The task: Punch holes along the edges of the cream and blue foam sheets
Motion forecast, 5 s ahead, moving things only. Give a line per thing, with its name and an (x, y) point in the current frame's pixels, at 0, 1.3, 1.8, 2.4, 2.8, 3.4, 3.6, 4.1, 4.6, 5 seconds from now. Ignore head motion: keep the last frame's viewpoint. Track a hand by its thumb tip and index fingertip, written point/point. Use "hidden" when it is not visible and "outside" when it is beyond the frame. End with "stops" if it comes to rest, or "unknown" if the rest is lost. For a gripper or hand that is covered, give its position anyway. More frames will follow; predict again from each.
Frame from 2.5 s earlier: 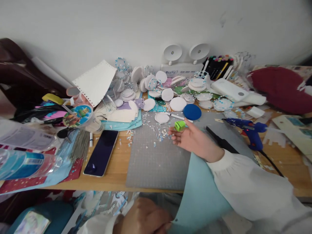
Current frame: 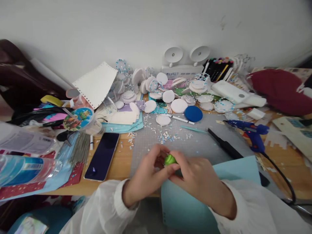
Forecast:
small green craft punch: (170, 161) (158, 140) (161, 143) (162, 145) (163, 149) (163, 146) stops
light blue foam sheet: (202, 201) (185, 163) (186, 159) (187, 160) (188, 161) stops
left hand: (178, 166)/(172, 155) (157, 133)/(162, 137) (158, 135)/(162, 142) (165, 143)/(166, 145) (169, 156)/(167, 145) (170, 153)/(166, 143) stops
right hand: (166, 169)/(169, 160) (170, 142)/(172, 150) (173, 142)/(177, 150) (173, 143)/(175, 150) (173, 146)/(174, 151) (171, 146)/(171, 150) (172, 144)/(171, 147) (175, 135)/(168, 130) (175, 137)/(171, 132) (172, 144)/(172, 147)

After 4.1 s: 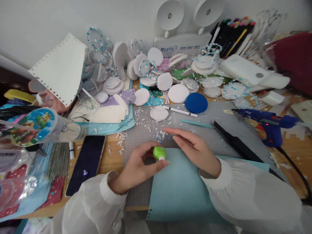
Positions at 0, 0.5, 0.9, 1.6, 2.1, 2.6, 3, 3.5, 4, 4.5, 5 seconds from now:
small green craft punch: (159, 153) (160, 154) (160, 153) (159, 156) (159, 156) (159, 156) (161, 155) (162, 153) (153, 141) (152, 139) (152, 144)
left hand: (169, 162)/(163, 148) (170, 164)/(163, 149) (169, 164)/(163, 149) (168, 166)/(163, 155) (169, 164)/(162, 156) (170, 163)/(162, 155) (172, 163)/(164, 155) (171, 162)/(166, 149) (153, 141)/(159, 136) (147, 135)/(160, 137) (159, 147)/(158, 140)
right hand: (174, 137)/(165, 131) (175, 140)/(169, 135) (171, 150)/(171, 154) (172, 151)/(169, 155) (171, 152)/(169, 156) (165, 173)/(160, 147) (162, 171)/(159, 148) (165, 172)/(162, 143) (173, 154)/(175, 157) (171, 153)/(170, 154) (173, 152)/(175, 155)

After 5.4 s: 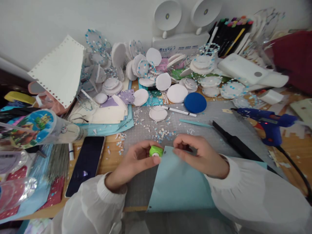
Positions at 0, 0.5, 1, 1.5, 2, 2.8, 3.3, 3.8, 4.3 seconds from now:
small green craft punch: (156, 152) (155, 151) (156, 152) (156, 152) (155, 152) (160, 158) stops
left hand: (161, 159)/(162, 150) (160, 156)/(161, 148) (162, 156)/(162, 149) (163, 157)/(162, 150) (161, 155)/(162, 151) (168, 171)/(164, 154) (169, 167)/(157, 167) (165, 166)/(159, 163) (170, 169)/(157, 164)

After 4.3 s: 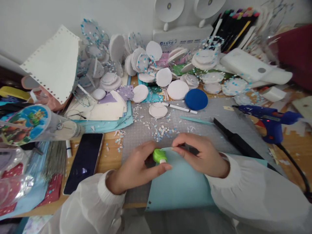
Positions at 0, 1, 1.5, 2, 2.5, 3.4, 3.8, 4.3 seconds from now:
small green craft punch: (160, 157) (161, 159) (160, 160) (160, 158) (161, 166) (161, 163) (163, 159) (152, 146)
light blue foam sheet: (194, 181) (194, 183) (194, 186) (196, 184) (197, 182) (194, 187) (195, 184) (195, 183)
left hand: (170, 167)/(157, 162) (173, 167)/(157, 167) (173, 166)/(155, 167) (173, 166)/(157, 165) (173, 178)/(156, 172) (174, 172)/(155, 171) (174, 166)/(158, 167) (160, 148)/(155, 159)
right hand: (174, 147)/(174, 152) (169, 162)/(167, 149) (166, 173)/(161, 144) (169, 161)/(163, 147) (176, 149)/(179, 155) (165, 183)/(160, 145) (165, 174)/(161, 141) (171, 151)/(176, 153)

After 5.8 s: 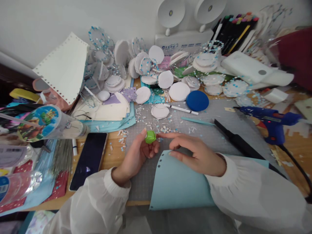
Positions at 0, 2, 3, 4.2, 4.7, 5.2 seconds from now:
small green craft punch: (150, 136) (156, 219) (201, 130) (173, 144) stops
light blue foam sheet: (194, 181) outside (189, 185) (180, 176) stops
left hand: (146, 128)/(159, 142) (177, 231)/(169, 212) (172, 153)/(173, 137) (158, 148)/(163, 143) stops

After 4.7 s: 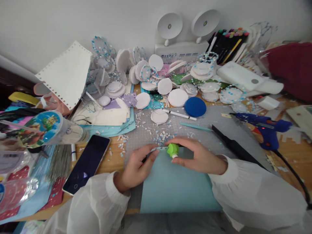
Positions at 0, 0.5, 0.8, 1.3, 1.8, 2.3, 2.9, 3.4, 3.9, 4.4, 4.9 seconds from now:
small green craft punch: (173, 150) (174, 151) (173, 151) (173, 151) (167, 159) (168, 156) (173, 152) (170, 156) (167, 158) (168, 157) (170, 155)
light blue foam sheet: (178, 181) (179, 182) (179, 182) (179, 183) (177, 188) (178, 187) (175, 184) (175, 188) (174, 187) stops
left hand: (157, 153)/(162, 150) (158, 153)/(163, 150) (157, 154)/(163, 151) (158, 154)/(163, 151) (173, 169)/(162, 154) (169, 165)/(164, 150) (155, 150)/(161, 150) (175, 170)/(170, 148) (171, 163)/(163, 151) (171, 164)/(163, 151) (159, 153)/(163, 153)
right hand: (172, 160)/(166, 144) (171, 163)/(166, 146) (171, 162)/(166, 147) (169, 159)/(168, 150) (165, 163)/(165, 159) (166, 159)/(165, 155) (169, 158)/(168, 150) (168, 158)/(168, 155) (169, 159)/(166, 158) (168, 159)/(166, 157) (165, 161)/(165, 153)

